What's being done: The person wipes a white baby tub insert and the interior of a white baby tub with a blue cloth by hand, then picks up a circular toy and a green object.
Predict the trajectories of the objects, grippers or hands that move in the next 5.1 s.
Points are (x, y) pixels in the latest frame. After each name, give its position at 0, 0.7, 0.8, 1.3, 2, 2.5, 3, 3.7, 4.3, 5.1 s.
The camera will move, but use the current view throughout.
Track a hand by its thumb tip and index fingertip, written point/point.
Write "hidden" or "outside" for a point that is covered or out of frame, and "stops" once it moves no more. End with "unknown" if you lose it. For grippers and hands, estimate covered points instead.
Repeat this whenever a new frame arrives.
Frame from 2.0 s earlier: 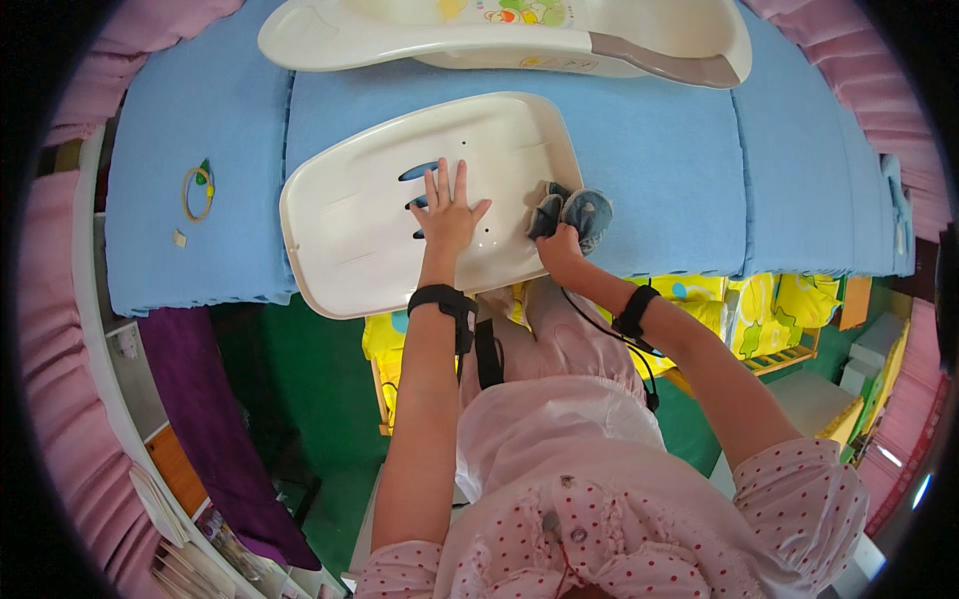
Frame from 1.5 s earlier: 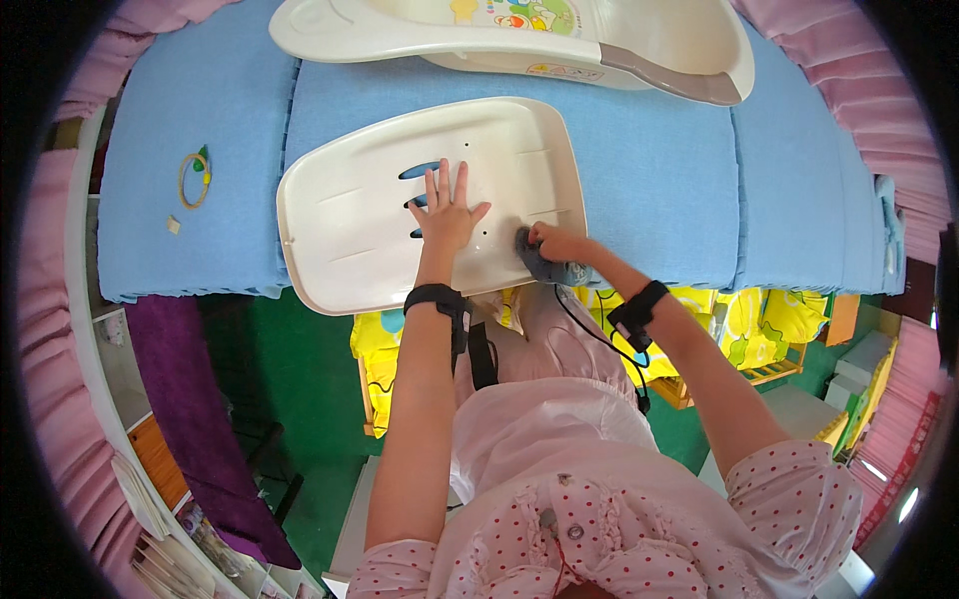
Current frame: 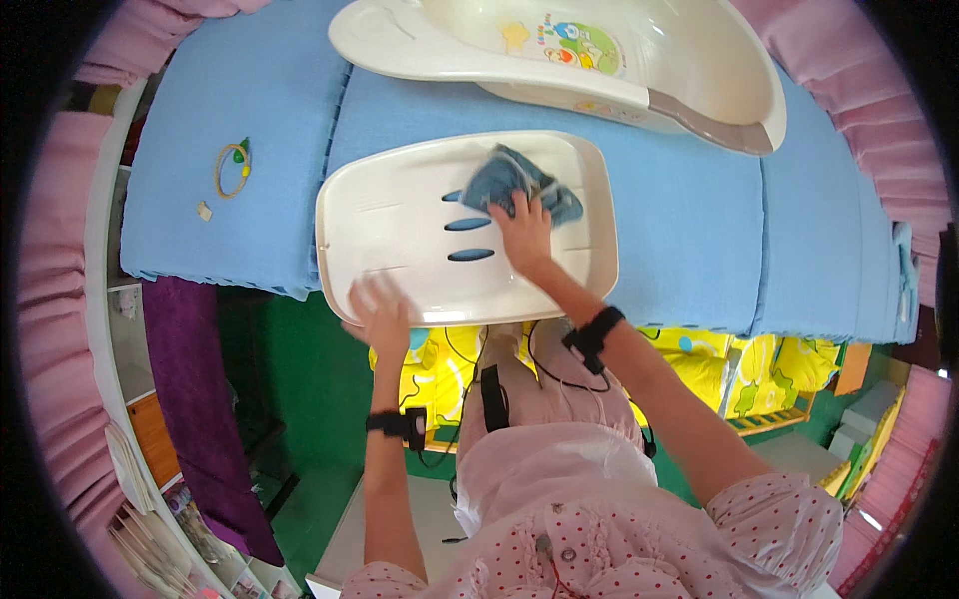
white slotted tub insert: (466, 228) (456, 238) (447, 248) (175, 342) (251, 127) (191, 167) (214, 36) (296, 68) stops
blue cloth: (517, 186) (640, 272) (657, 269) (676, 292) (665, 314) (652, 313) (657, 324) (733, 309) (695, 205) (748, 404)
white baby tub with cartoon print: (577, 57) (577, 57) (577, 57) (577, 57) (577, 57) (577, 57) (577, 57) (616, 40) (553, 35) (568, 221)
left hand: (394, 313)/(363, 298) (390, 313)/(401, 308) (360, 324)/(367, 322) (142, 432)/(148, 420) (214, 241)/(207, 233) (110, 253)/(143, 264) (167, 125)/(167, 153) (459, 77)/(475, 87) (500, 137)/(515, 145) (488, 397)/(493, 384)
right hand: (504, 239)/(493, 224) (685, 277)/(664, 264) (704, 273)/(686, 253) (696, 290)/(689, 275) (686, 326)/(682, 307) (676, 318)/(669, 300) (681, 338)/(676, 320) (757, 274)/(766, 244) (727, 188)/(729, 159) (776, 349)/(753, 342)

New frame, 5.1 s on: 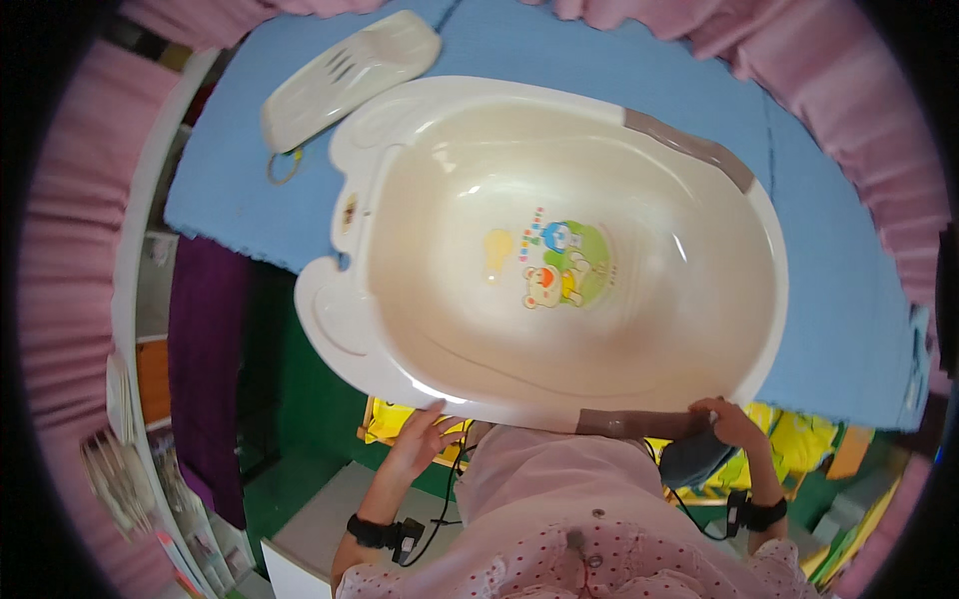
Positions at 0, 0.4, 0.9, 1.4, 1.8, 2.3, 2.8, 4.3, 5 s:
blue cloth: (694, 455) (752, 286) (577, 266) (590, 224) (558, 198) (514, 298) (597, 235) (489, 324) (715, 343)
left hand: (438, 400)/(448, 391) (300, 348)/(282, 336) (378, 294)/(345, 258) unknown
right hand: (732, 405)/(709, 395) (755, 347)/(753, 286) (569, 318)/(548, 287) (576, 222)/(578, 194) (525, 223)/(513, 195) (527, 335)/(507, 336) (587, 210)/(578, 196) (484, 333)/(470, 333) (706, 348)/(705, 342)

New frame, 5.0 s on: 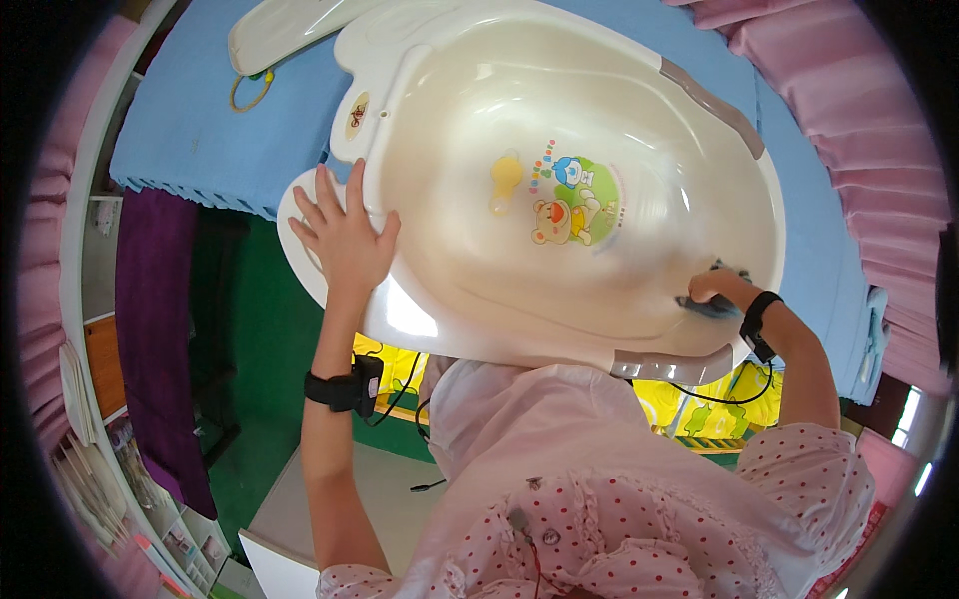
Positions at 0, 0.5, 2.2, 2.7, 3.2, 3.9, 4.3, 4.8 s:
blue cloth: (713, 295) (687, 257) (479, 96) (454, 139) (489, 286) (712, 314) (602, 320) (493, 303)
right hand: (706, 298)/(702, 294) (686, 283)/(671, 258) (488, 82)/(479, 78) (450, 171)/(447, 130) (512, 287)/(473, 272) (725, 327)/(709, 324) (619, 317)/(603, 309) (505, 311)/(481, 284)

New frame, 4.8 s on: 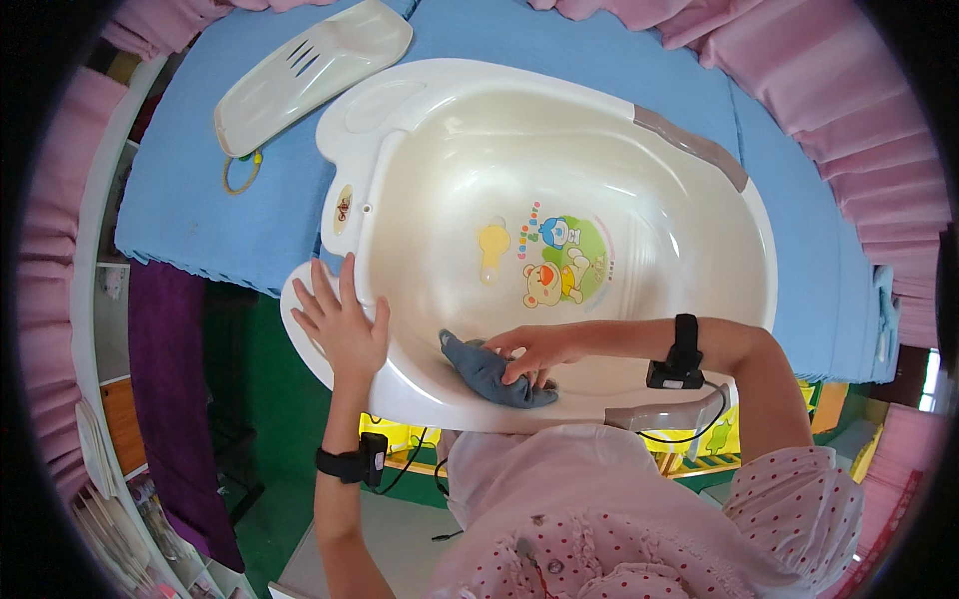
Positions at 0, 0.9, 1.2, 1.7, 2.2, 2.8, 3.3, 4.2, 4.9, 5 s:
blue cloth: (493, 373) (434, 178) (456, 183) (603, 191) (665, 295) (432, 246) (453, 195) (691, 279) (423, 224) (436, 202)
right hand: (504, 382)/(481, 354) (450, 211)/(418, 201) (475, 198)/(442, 205) (617, 213)/(604, 201) (657, 319)/(643, 297) (449, 278)/(421, 274) (499, 204)/(473, 197) (655, 326)/(656, 295) (427, 249)/(415, 250) (465, 207)/(454, 208)

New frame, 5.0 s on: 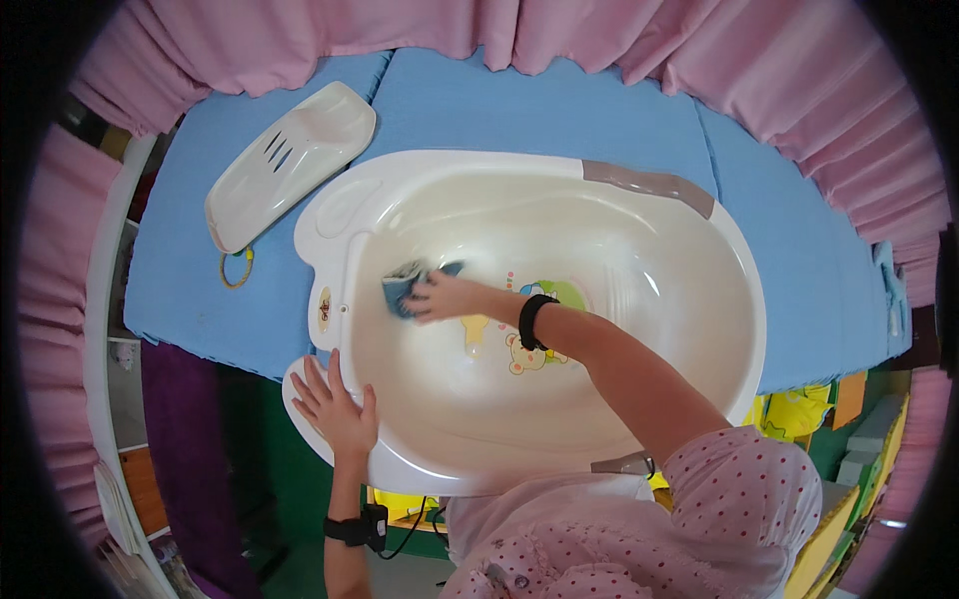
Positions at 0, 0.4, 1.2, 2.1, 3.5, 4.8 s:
blue cloth: (412, 289) (532, 237) (579, 324) (429, 221) (400, 259) (652, 311)
right hand: (440, 291)/(429, 293) (547, 255)/(534, 247) (566, 349)/(551, 329) (454, 229)/(430, 217) (409, 274)/(389, 272) (654, 298)/(653, 280)

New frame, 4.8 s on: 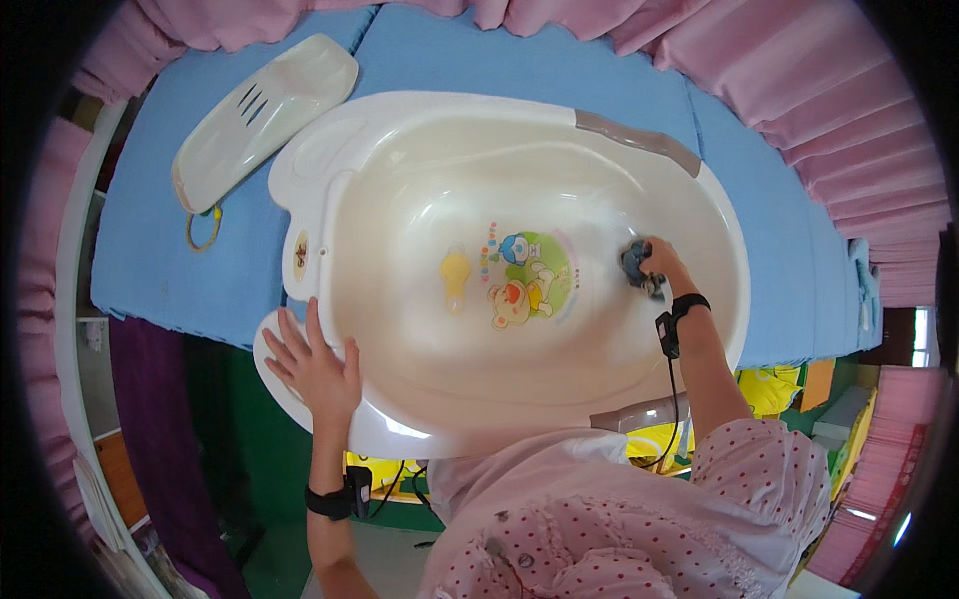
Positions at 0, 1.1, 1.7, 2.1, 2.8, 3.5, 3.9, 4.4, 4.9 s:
blue cloth: (643, 267) (588, 301) (601, 283) (601, 283) (601, 283) (611, 282) (594, 279) (449, 310) (659, 326)
right hand: (643, 254)/(642, 237) (625, 298)/(622, 295) (459, 308)/(445, 257) (457, 306)/(449, 266) (459, 298)/(455, 272) (588, 303)/(575, 270) (568, 246)/(573, 228) (469, 350)/(463, 353) (675, 324)/(655, 318)

